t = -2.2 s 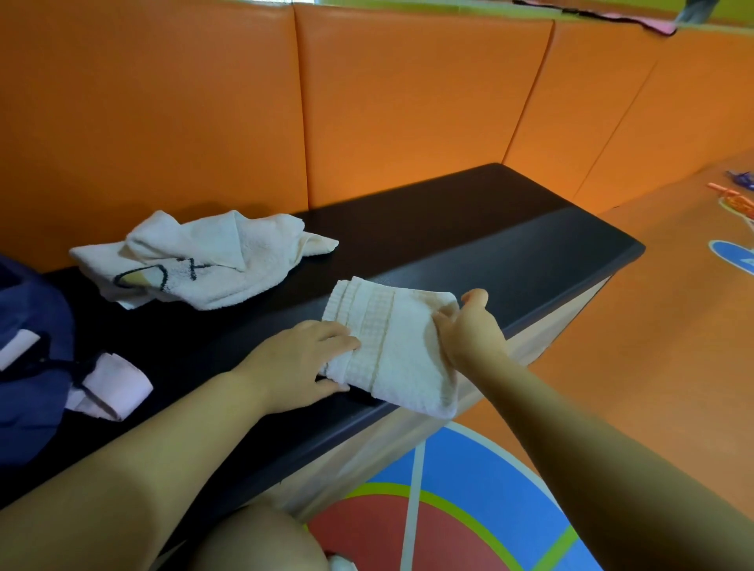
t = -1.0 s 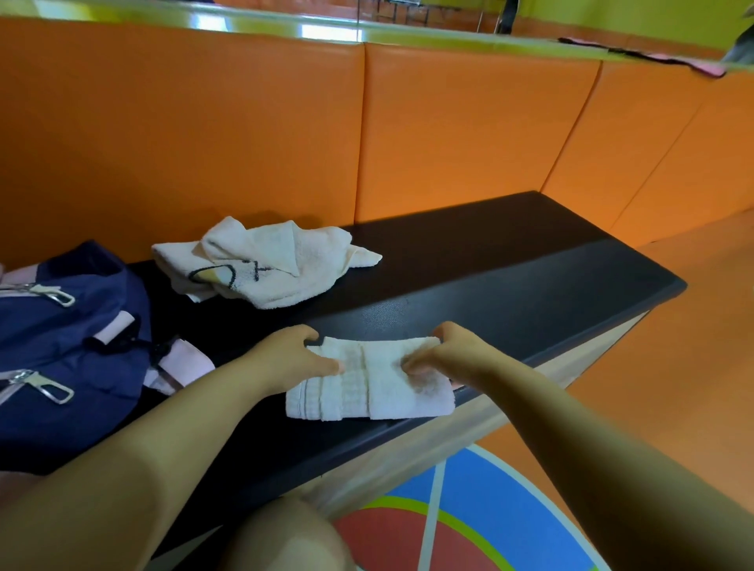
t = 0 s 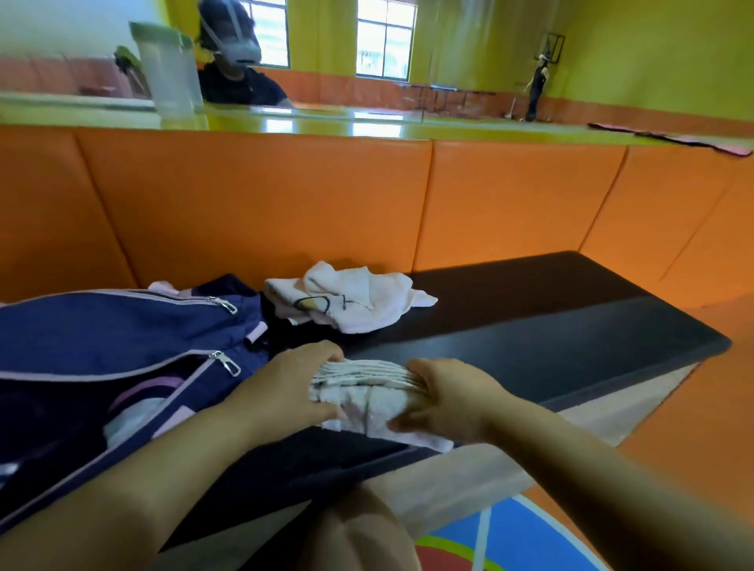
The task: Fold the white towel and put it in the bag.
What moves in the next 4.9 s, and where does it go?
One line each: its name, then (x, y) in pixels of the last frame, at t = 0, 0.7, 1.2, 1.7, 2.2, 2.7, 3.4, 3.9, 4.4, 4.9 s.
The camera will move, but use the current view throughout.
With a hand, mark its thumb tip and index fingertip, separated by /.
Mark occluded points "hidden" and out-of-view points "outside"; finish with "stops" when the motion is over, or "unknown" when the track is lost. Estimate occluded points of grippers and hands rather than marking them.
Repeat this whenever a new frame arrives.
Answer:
white striped towel: (371, 400) (115, 312) outside outside outside outside outside outside outside outside
navy duffel bag with pink trim: (118, 377) (118, 377) (124, 387) (120, 394) (125, 386) (132, 386) (139, 386) (143, 389) (144, 390) (190, 334)
left hand: (343, 406)/(347, 372) outside outside outside outside outside outside outside outside outside
right hand: (387, 424)/(408, 394) (139, 347)/(190, 317) (12, 442)/(25, 378) outside/(1, 337) outside/(1, 325) (25, 401)/outside outside outside outside (77, 428)/(75, 411)

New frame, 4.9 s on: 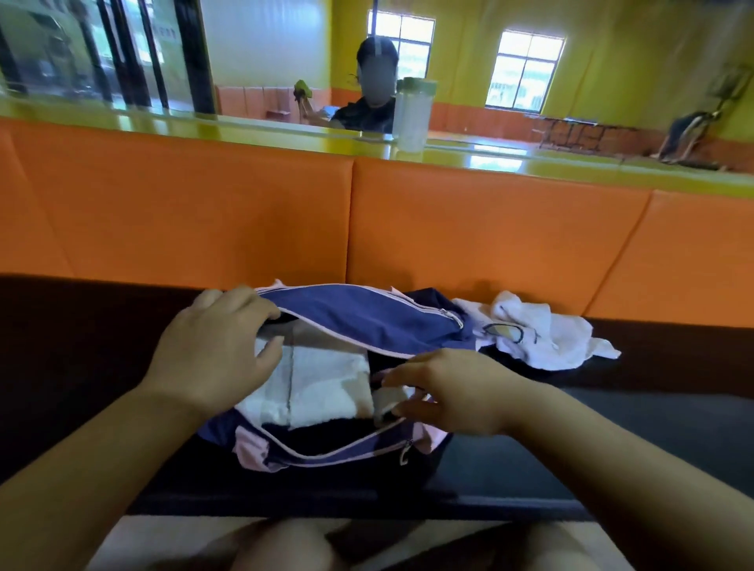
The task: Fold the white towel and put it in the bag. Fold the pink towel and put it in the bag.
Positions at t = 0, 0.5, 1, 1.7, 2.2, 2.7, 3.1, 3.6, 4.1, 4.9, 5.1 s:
pale pink embroidered towel: (536, 333) (536, 333) (537, 331) (565, 388) (587, 404) (636, 351) (570, 383) (564, 385) (607, 356) (707, 329) (737, 365)
left hand: (276, 341)/(277, 317) (503, 356)/(486, 360) (516, 320)/(516, 302) (540, 378)/(539, 377) (570, 340)/(559, 355) (590, 260)/(567, 276) (539, 337)/(523, 337) (535, 375)/(512, 376) (554, 279)/(547, 283) (626, 163)/(606, 161) (632, 244)/(641, 192)
right hand: (394, 399)/(380, 384) (580, 382)/(572, 361) (571, 364)/(571, 336) (620, 395)/(614, 405) (662, 416)/(672, 425) outside (654, 395)/(667, 392) (652, 418)/(675, 436) outside outside outside

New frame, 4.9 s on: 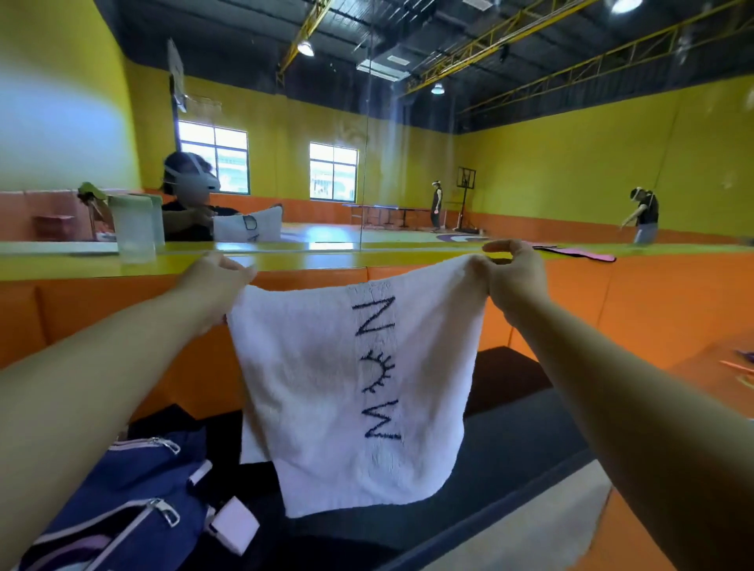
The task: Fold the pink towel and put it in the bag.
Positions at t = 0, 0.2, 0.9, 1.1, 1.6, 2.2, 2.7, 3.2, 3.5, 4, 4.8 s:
pale pink embroidered towel: (359, 389) (380, 414) (364, 385) (370, 390) (371, 399) (369, 420) (367, 314) (372, 495) (371, 505) (365, 476) (370, 478)
left hand: (260, 268)/(251, 267) (269, 336)/(279, 289) (254, 291)/(241, 262) (255, 273)/(247, 257) (249, 284)/(239, 266) (260, 305)/(247, 295) (267, 300)/(257, 289) (261, 512)/(262, 510) (270, 504)/(264, 502) (286, 430)/(285, 429) (330, 476)/(337, 456)
right hand: (476, 252)/(481, 246) (480, 260)/(484, 248) (494, 294)/(499, 271) (504, 292)/(510, 275) (519, 280)/(509, 273) (499, 290)/(492, 302) (478, 286)/(474, 282) (490, 475)/(483, 472) (487, 475)/(482, 475) (444, 419)/(450, 419) (389, 496)/(386, 495)

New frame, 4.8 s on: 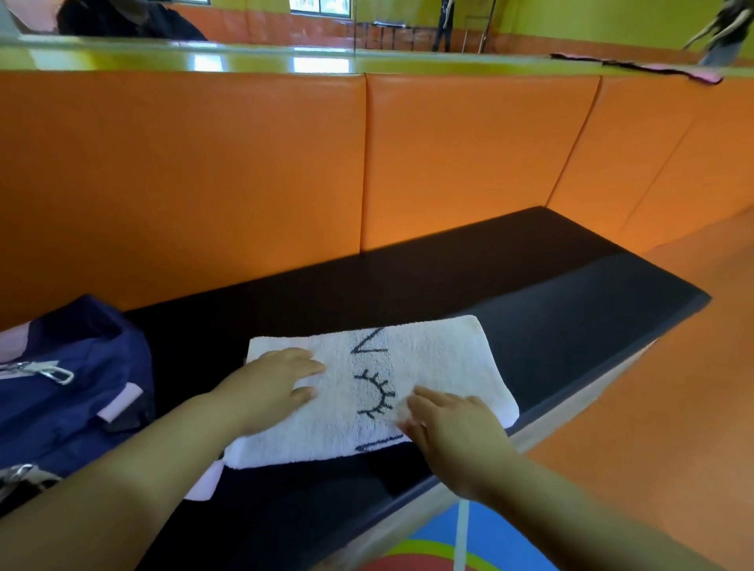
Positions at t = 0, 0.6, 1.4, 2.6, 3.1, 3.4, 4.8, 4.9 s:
pale pink embroidered towel: (375, 389) (391, 403) (393, 412) (400, 382) (392, 360) (396, 360) (395, 384) (398, 388)
left hand: (321, 385)/(330, 357) (368, 460)/(366, 409) outside/(349, 445) (352, 388)/(354, 375) (352, 341)/(338, 347) (351, 352)/(350, 339) (370, 361)/(347, 372) (372, 372)/(352, 377)
right hand: (402, 417)/(397, 411) (443, 365)/(437, 329) (427, 515)/(403, 446) (447, 353)/(437, 358) (427, 327)/(447, 345) (431, 336)/(447, 331) (425, 356)/(437, 355) (425, 360)/(438, 355)

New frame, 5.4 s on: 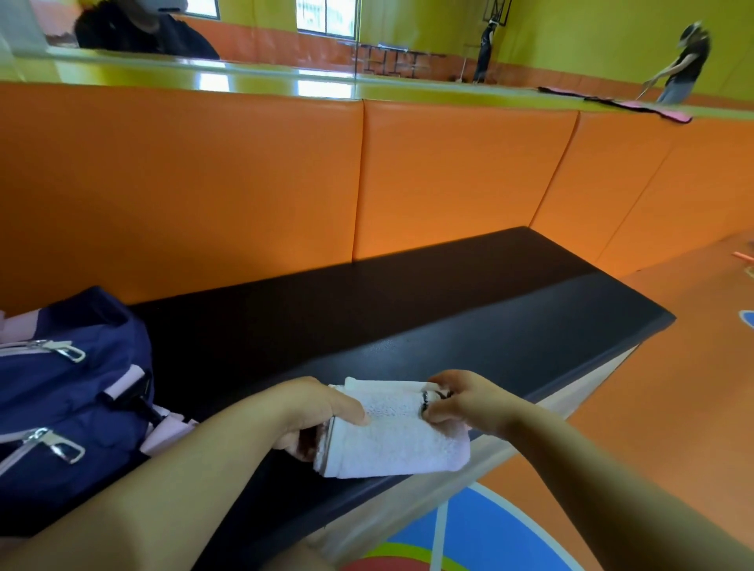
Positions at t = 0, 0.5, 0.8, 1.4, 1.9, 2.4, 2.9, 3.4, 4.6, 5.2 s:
pale pink embroidered towel: (392, 429) (384, 454) (334, 444) (19, 370) outside outside outside outside outside outside
navy duffel bag with pink trim: (68, 400) (68, 400) (68, 400) (68, 400) outside outside outside outside outside outside
left hand: (364, 431)/(354, 423) (351, 466)/(339, 427) (302, 480)/(290, 408) outside outside outside outside outside outside outside
right hand: (423, 413)/(418, 399) (419, 475)/(412, 417) (391, 463)/(391, 436) (114, 396)/(119, 361) outside outside outside outside outside outside

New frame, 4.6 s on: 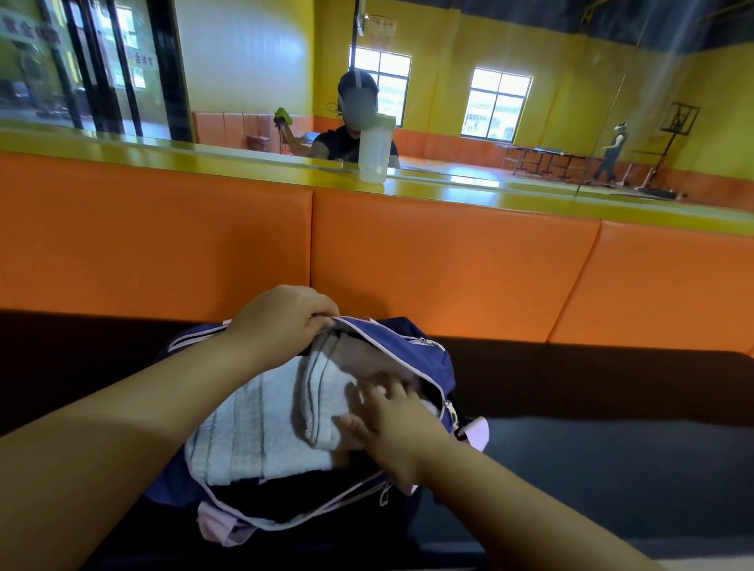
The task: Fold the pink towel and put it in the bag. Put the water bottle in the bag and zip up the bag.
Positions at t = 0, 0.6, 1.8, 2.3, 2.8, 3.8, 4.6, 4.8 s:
pale pink embroidered towel: (353, 389) (361, 421) stops
navy duffel bag with pink trim: (300, 424) (301, 423) hidden hidden hidden (303, 407) (289, 385) (291, 385)
translucent water bottle with green lid: (376, 148) (376, 148) (376, 148) (375, 148) (375, 140) (334, 313) (253, 319) (244, 339)
left hand: (333, 313)/(341, 317) (319, 411)/(315, 414) (323, 209)/(322, 172) (324, 207)/(322, 172) (316, 223)/(311, 181) (227, 349)/(241, 350) (201, 352)/(239, 270) (202, 351)/(236, 266)
right hand: (336, 416)/(354, 381) (376, 459)/(366, 435) (382, 148)/(392, 116) (361, 125)/(377, 106) (365, 155)/(366, 106) (325, 340)/(330, 285) (265, 340)/(247, 300) (260, 352)/(241, 330)

